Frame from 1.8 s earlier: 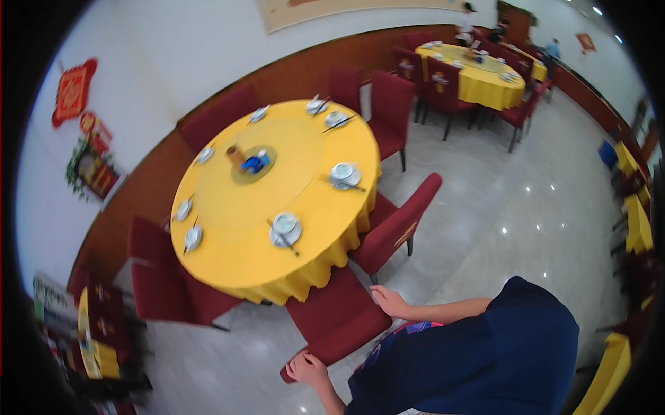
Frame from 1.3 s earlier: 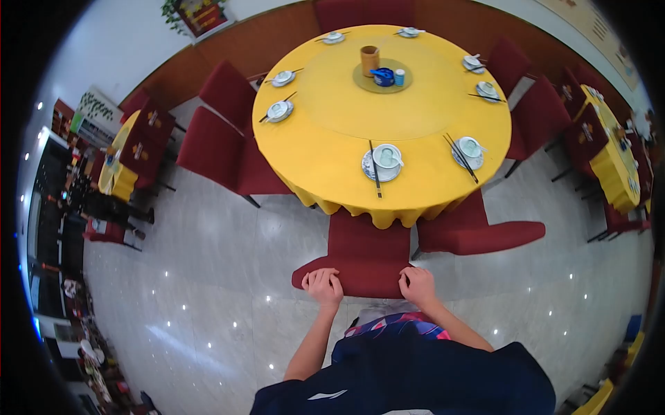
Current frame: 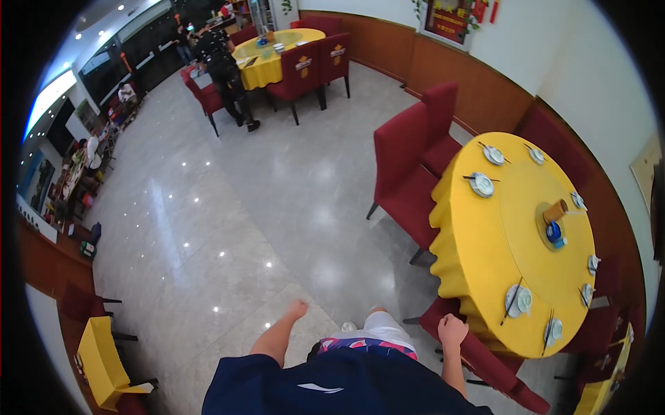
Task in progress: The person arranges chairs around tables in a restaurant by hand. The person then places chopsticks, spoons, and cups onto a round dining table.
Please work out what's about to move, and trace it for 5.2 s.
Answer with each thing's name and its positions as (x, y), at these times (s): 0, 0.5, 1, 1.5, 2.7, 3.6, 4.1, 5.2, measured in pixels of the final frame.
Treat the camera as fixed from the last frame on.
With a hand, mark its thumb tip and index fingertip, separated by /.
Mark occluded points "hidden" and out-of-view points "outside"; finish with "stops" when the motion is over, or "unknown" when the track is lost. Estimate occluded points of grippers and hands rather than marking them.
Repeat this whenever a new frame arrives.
dark red covered chair: (405, 171) (405, 171) (405, 171) (405, 171) (411, 143) (413, 148) (428, 159) (435, 156)
left hand: (308, 304)/(304, 306) (289, 289)/(291, 292) (263, 232)/(265, 235) (260, 179)/(261, 183) (395, 108)/(396, 109) (433, 109)/(431, 113) (450, 124)/(448, 128) (456, 82)/(457, 83)
right hand: (446, 316)/(447, 319) (388, 280)/(391, 278) (377, 157)/(378, 164) (377, 157)/(376, 170) (378, 117)/(398, 119) (398, 127)/(400, 129) (421, 143)/(422, 145) (440, 92)/(437, 94)

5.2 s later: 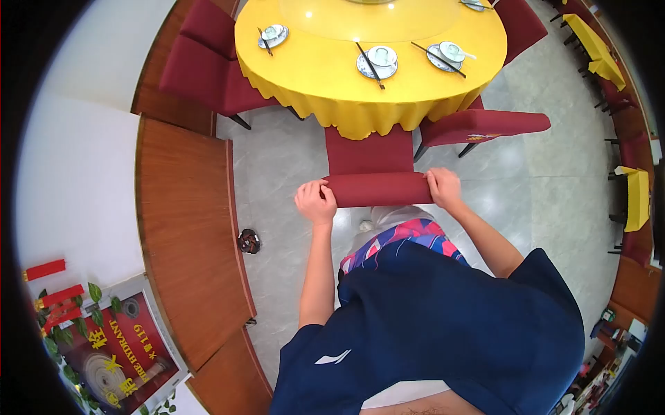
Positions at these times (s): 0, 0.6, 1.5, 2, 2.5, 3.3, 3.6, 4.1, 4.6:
dark red covered chair: (374, 178) (376, 149) (376, 138) (351, 133) (346, 117) stops
dark red covered chair: (208, 78) (208, 78) (208, 78) (208, 78) (208, 78) (200, 72) (203, 71) (218, 62) (224, 50)
left hand: (324, 187)/(325, 183) (325, 140)/(329, 138) (305, 129)/(306, 129) (206, 190)/(209, 192) (177, 133)/(176, 136) (174, 55)/(177, 54) (177, 55)/(180, 52) (196, 39)/(200, 37) (192, 45)/(201, 49)
right hand: (430, 173)/(431, 177) (435, 126)/(436, 132) (447, 121)/(454, 131) (376, 120)/(412, 131) (362, 116)/(385, 133) (226, 170)/(232, 176) (216, 194)/(220, 200) (251, 97)/(255, 102) (192, 42)/(203, 33)

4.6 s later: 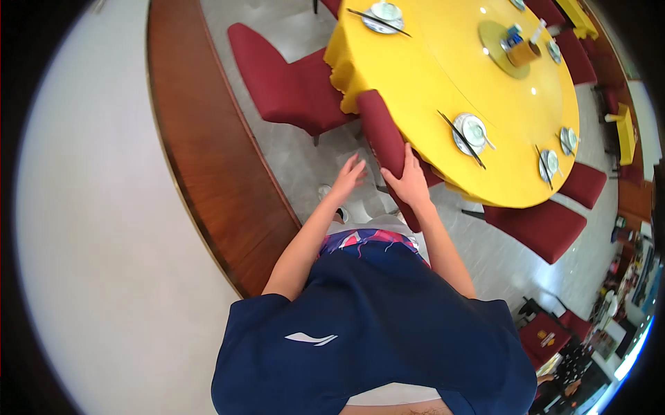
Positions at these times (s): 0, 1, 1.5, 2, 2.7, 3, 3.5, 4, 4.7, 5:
dark red covered chair: (286, 88) (282, 78) (298, 64) (300, 63) (299, 53) (302, 57) (303, 54) (318, 86) (314, 47) (314, 47)
left hand: (363, 162)/(359, 156) (253, 45)/(255, 49) (280, 32)/(283, 36) (278, 29)/(285, 33) (272, 5)/(270, 4) (277, 12)/(282, 13) (278, 13)/(281, 17) (262, 4)/(268, 7) outside outside
right hand: (391, 167)/(407, 145) (379, 139)/(400, 110) (380, 137)/(402, 111) (378, 135)/(403, 122) (273, 71)/(296, 49) (286, 77)/(307, 53) (293, 78)/(316, 56) (322, 110)/(341, 104) outside outside

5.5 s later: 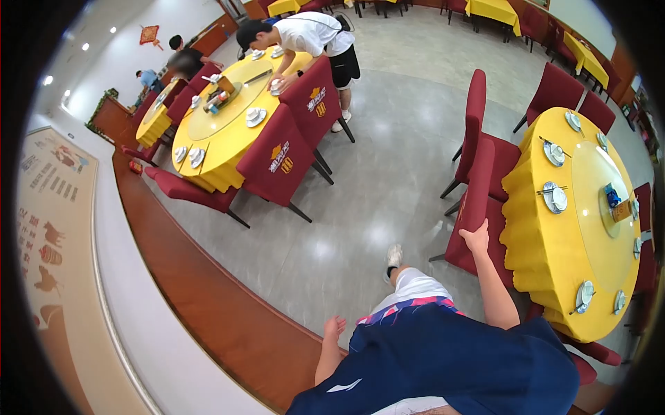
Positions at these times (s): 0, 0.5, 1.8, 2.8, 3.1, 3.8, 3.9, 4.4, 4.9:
dark red covered chair: (478, 213) (483, 206) (495, 206) (504, 205) stops
dark red covered chair: (481, 124) (481, 124) (481, 124) (484, 117) (484, 119) (501, 129) stops
left hand: (336, 315)/(340, 314) (364, 226)/(361, 231) (510, 176)/(514, 169) (479, 87)/(474, 86) (484, 82)/(482, 82) (504, 90)/(503, 95) stops
right hand: (463, 228)/(488, 216) (466, 225)/(492, 214) (485, 227)/(508, 232) (474, 112)/(492, 111) (472, 109)/(489, 115) (500, 126)/(514, 127) (501, 124)/(516, 127) (535, 149)/(539, 157) (540, 187)/(540, 195)

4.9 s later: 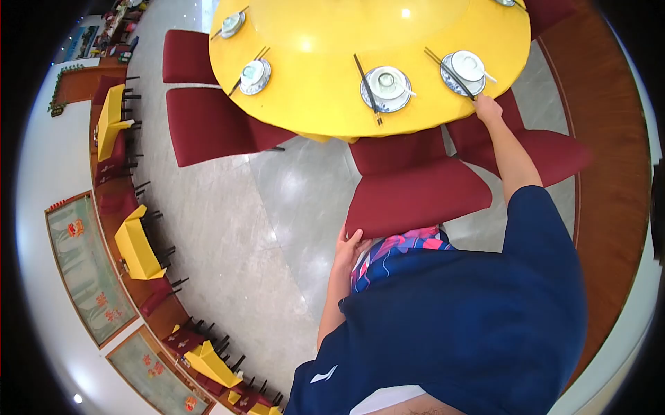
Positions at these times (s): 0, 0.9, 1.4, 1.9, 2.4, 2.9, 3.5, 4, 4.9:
pair of black chopsticks: (450, 74) (240, 246) (241, 258) (217, 208) (213, 193) (171, 205) (158, 206) (140, 169) (133, 102)
pair of black chopsticks: (368, 89) (368, 89) (368, 89) (369, 85) (349, 78) (175, 191) (162, 203) (143, 168) (138, 100)
pair of black chopsticks: (248, 72) (248, 72) (248, 72) (248, 72) (248, 72) (248, 72) (248, 72) (251, 66) (129, 92)
left hand: (360, 232)/(352, 220) (225, 247)/(227, 232) (228, 252)/(234, 239) (204, 197)/(214, 185) (203, 181)/(214, 172) (160, 199)/(164, 188) (151, 200)/(156, 192) (137, 160)/(142, 156) (128, 96)/(135, 89)
right hand: (473, 103)/(481, 100) (266, 275)/(272, 268) (258, 239)/(271, 228) (388, 122)/(387, 124) (355, 106)/(350, 113) (188, 200)/(193, 205) (209, 118)/(209, 123) (234, 85)/(243, 91) (131, 107)/(134, 108)

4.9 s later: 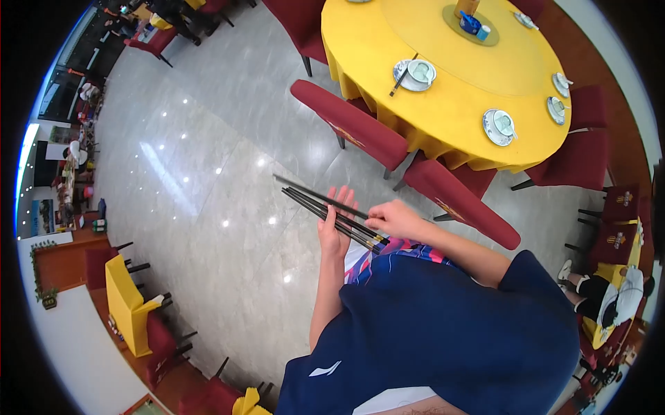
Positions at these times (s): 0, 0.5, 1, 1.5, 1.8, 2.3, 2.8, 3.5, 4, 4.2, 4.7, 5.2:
pair of black chopsticks: (330, 220) (283, 191) (231, 122) (243, 78) (238, 60) (205, 53) (205, 29) outside outside outside outside outside
pair of black chopsticks: (335, 215) (278, 189) (229, 117) (242, 71) (235, 54) (202, 49) (204, 26) outside outside outside outside outside
pair of black chopsticks: (322, 197) (284, 185) (229, 115) (242, 70) (236, 55) (203, 50) (204, 25) outside outside outside outside outside
pair of black chopsticks: (404, 75) (404, 75) (404, 75) (397, 68) (320, 48) (205, 43) (204, 25) outside outside outside outside outside
left hand: (330, 205)/(333, 188) (284, 179)/(295, 169) (234, 112)/(244, 111) (247, 73)/(251, 73) (239, 54)/(244, 53) (206, 47)/(215, 45) (208, 23)/(205, 29) outside outside outside outside outside
right hand: (368, 223)/(374, 223) (317, 176)/(323, 187) (398, 86)/(404, 97) (388, 81)/(382, 85) (313, 58)/(310, 64) (213, 53)/(218, 55) (287, 1)/(284, 4) (347, 3)/(345, 10) outside outside outside outside

